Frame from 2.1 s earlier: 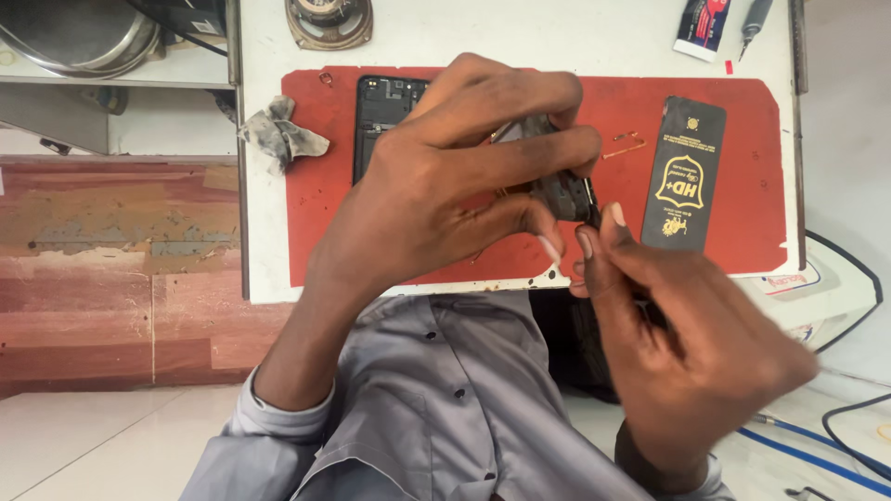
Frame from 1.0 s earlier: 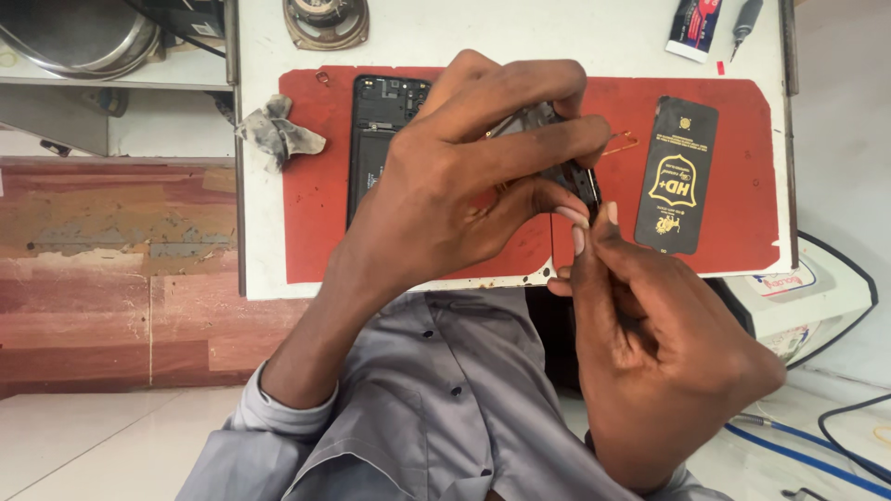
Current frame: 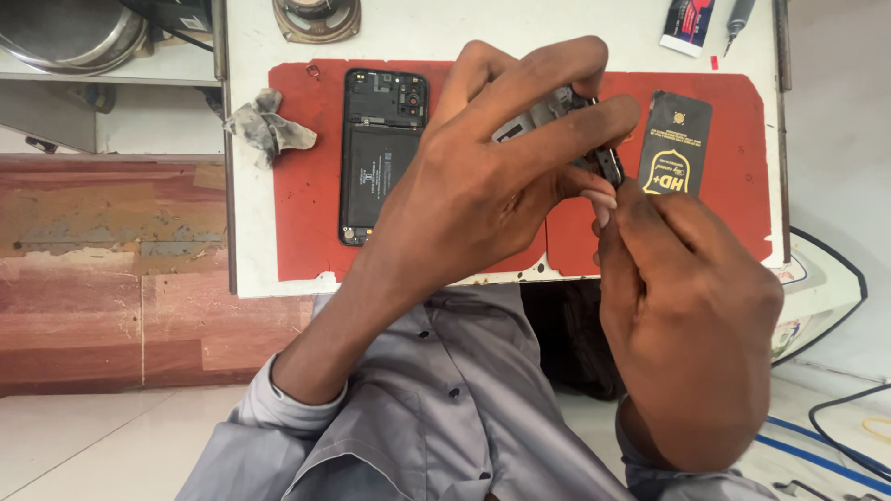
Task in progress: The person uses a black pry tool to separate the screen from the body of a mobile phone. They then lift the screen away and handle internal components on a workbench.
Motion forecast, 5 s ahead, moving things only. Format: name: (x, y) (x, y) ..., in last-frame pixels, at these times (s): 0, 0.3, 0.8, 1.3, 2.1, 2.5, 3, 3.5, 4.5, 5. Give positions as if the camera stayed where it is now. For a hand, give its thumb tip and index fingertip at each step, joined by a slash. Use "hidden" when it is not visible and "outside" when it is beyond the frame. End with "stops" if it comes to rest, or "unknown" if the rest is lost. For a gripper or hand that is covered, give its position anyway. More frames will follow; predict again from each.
grey phone midframe: (564, 132) (567, 131) (566, 149) (559, 160) (543, 161) (511, 165) (515, 165) (514, 166) (480, 144) (511, 170)
phone screen panel: (615, 164) (622, 157) (625, 157) (616, 157) (590, 145) (544, 144) (553, 144) (557, 138) (539, 132) (590, 165)
left hand: (593, 176)/(610, 127) (583, 169)/(615, 126) (618, 200)/(622, 122) (598, 203)/(594, 129) (558, 187)/(571, 121) (533, 198)/(526, 147) (542, 201)/(533, 146) (532, 200)/(537, 136) (513, 200)/(537, 105) (535, 242)/(513, 76)
right hand: (606, 212)/(619, 186) (585, 221)/(578, 202) (559, 230)/(554, 211) (547, 236)/(549, 219) (539, 230)/(551, 228) (529, 237)/(538, 215) (534, 261)/(526, 240) (522, 255)/(513, 229) (584, 177)/(621, 150) (533, 246)/(561, 147)

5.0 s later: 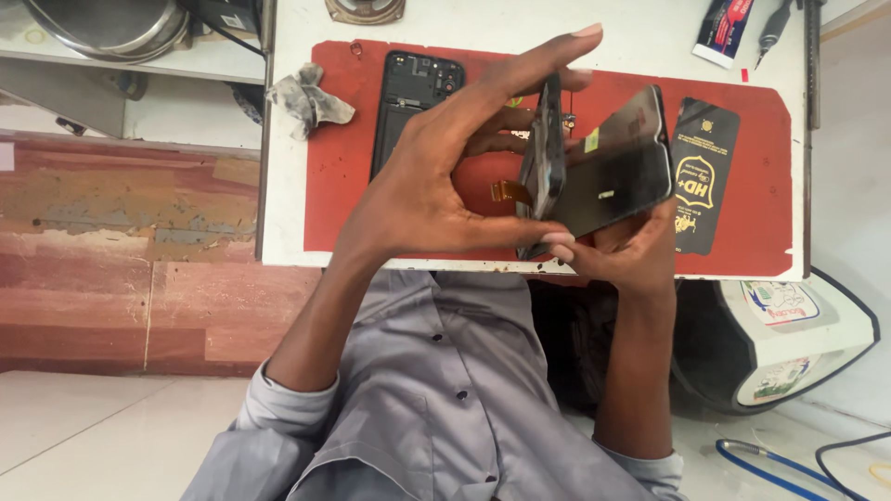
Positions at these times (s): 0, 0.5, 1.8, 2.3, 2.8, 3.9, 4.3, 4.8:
grey phone midframe: (544, 160) (558, 189) (696, 177) (660, 179) (657, 179) (593, 164) (542, 156) (492, 157)
phone screen panel: (617, 167) (659, 213) hidden hidden hidden (684, 150) (689, 183) (731, 231)
small charging board with antenna wire: hidden hidden (586, 286) (590, 303) (589, 316) hidden hidden hidden
left hand: (560, 234)/(556, 65) (566, 271)/(577, 87) (589, 224)/(621, 146) (594, 258)/(609, 203) (578, 307)/(581, 270) (597, 230)/(547, 68) (550, 246)/(527, 100) (514, 256)/(490, 67)
right hand: (554, 243)/(588, 148) (575, 268)/(610, 167) (678, 250)/(641, 152) (685, 242)/(614, 151) (679, 252)/(597, 157) (606, 247)/(616, 181) (618, 262)/(658, 159) (684, 290)/(712, 177)

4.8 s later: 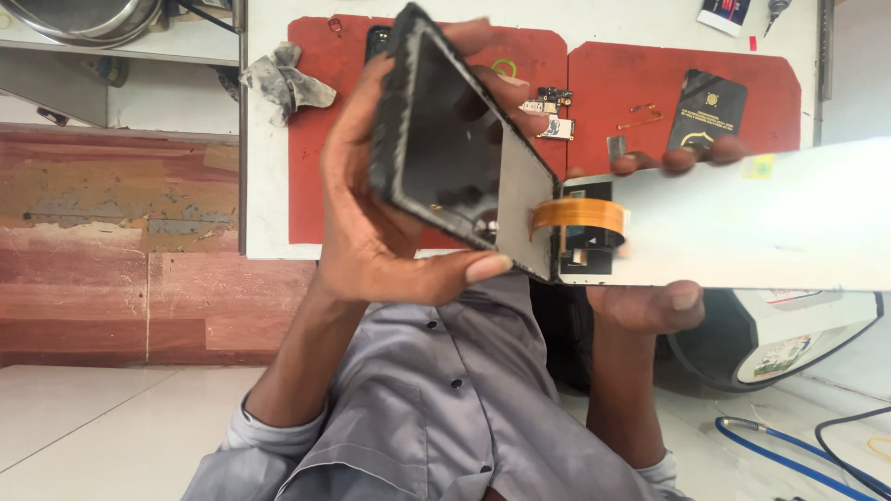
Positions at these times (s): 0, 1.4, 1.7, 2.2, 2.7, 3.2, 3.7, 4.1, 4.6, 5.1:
grey phone midframe: (466, 153) (440, 226) (438, 235) (400, 221) (409, 226) (403, 249) (334, 158) (442, 132) (364, 129) (327, 130)
phone screen panel: (731, 220) (712, 197) (720, 200) (695, 215) (717, 234) (717, 235) (812, 197) (711, 184) (572, 177) (579, 212)
left hand: (494, 259)/(460, 53) (529, 297)/(498, 171) (524, 297)/(481, 169) (546, 228)/(512, 124) (554, 197)/(521, 180) (554, 203)/(519, 193) (470, 122)/(436, 80) (557, 197)/(545, 150) (514, 186)/(467, 118) (529, 174)/(476, 121)
right hand: (680, 285)/(711, 161) (667, 191)/(722, 140) (679, 194)/(729, 145) (653, 205)/(707, 153) (656, 218)/(739, 180) (656, 218)/(713, 186) (822, 193)/(863, 147) (642, 181)/(683, 126) (613, 211)/(624, 128) (603, 256)/(634, 188)

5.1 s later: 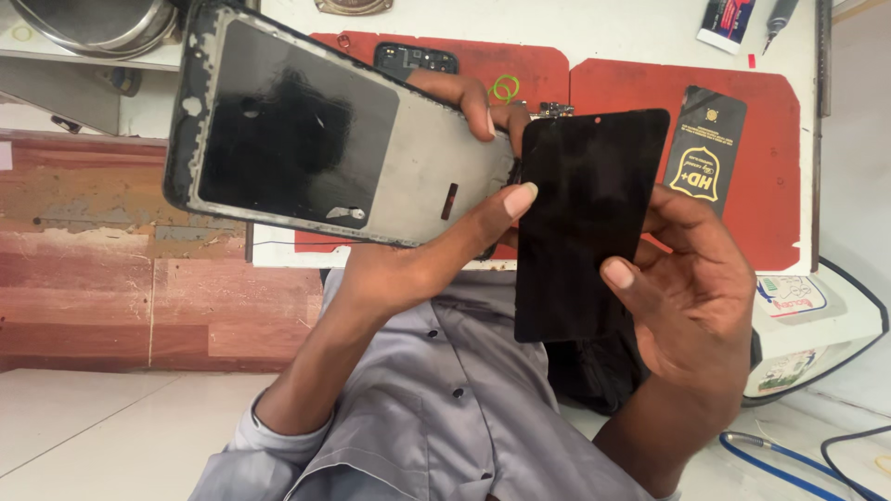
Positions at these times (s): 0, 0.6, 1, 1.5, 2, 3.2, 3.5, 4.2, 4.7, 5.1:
grey phone midframe: (341, 139) (334, 179) (301, 112) (285, 109) (348, 125) (454, 181) (509, 170) (512, 151) (585, 166) (757, 148)
phone screen panel: (585, 223) (600, 239) (565, 179) (539, 167) (562, 207) (629, 147) (677, 148) (744, 121) (735, 143) (730, 95)
left hand: (537, 185)/(486, 133) (544, 216)/(490, 141) (500, 153)/(435, 83) (478, 134)/(410, 78) (504, 175)/(454, 113) (570, 226)/(554, 180) (592, 261)/(612, 204) (523, 157)/(530, 154) (590, 164)/(542, 96) (638, 179)/(639, 112)
right hand: (607, 265)/(638, 198) (618, 282)/(649, 219) (679, 228)/(623, 186) (646, 248)/(608, 239) (614, 261)/(598, 240) (587, 238)/(644, 154) (669, 248)/(691, 161) (701, 148)/(763, 115) (705, 145)/(762, 124) (785, 181)/(799, 162)

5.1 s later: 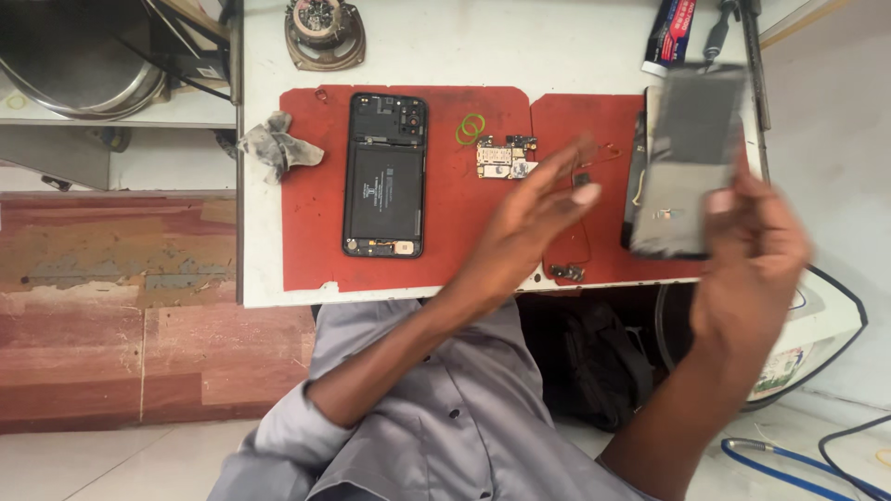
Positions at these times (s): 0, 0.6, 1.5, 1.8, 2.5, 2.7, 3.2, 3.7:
black phone back housing with battery: (386, 175) (386, 175) (386, 175) (386, 175) (383, 167) (390, 165) (434, 167) (673, 159)
phone motherboard: (505, 157) (505, 157) (505, 157) (505, 157) (493, 152) (478, 143) (431, 145) (681, 134)
small charging board with antenna wire: (567, 273) (564, 275) (361, 185) (374, 181) hidden hidden hidden hidden
left hand: (586, 194)/(584, 138) (548, 205)/(559, 183) (384, 70)/(392, 41) (401, 71)/(394, 23) (432, 215)/(395, 139) (434, 223)/(398, 137) (466, 220)/(447, 146) (655, 270)/(654, 161)
right hand: (716, 189)/(727, 173) (709, 171)/(721, 152) (655, 188)/(664, 163) (653, 187)/(664, 164) (512, 175)/(523, 114) (500, 167)/(519, 96) (456, 166)/(485, 95) (694, 177)/(714, 133)

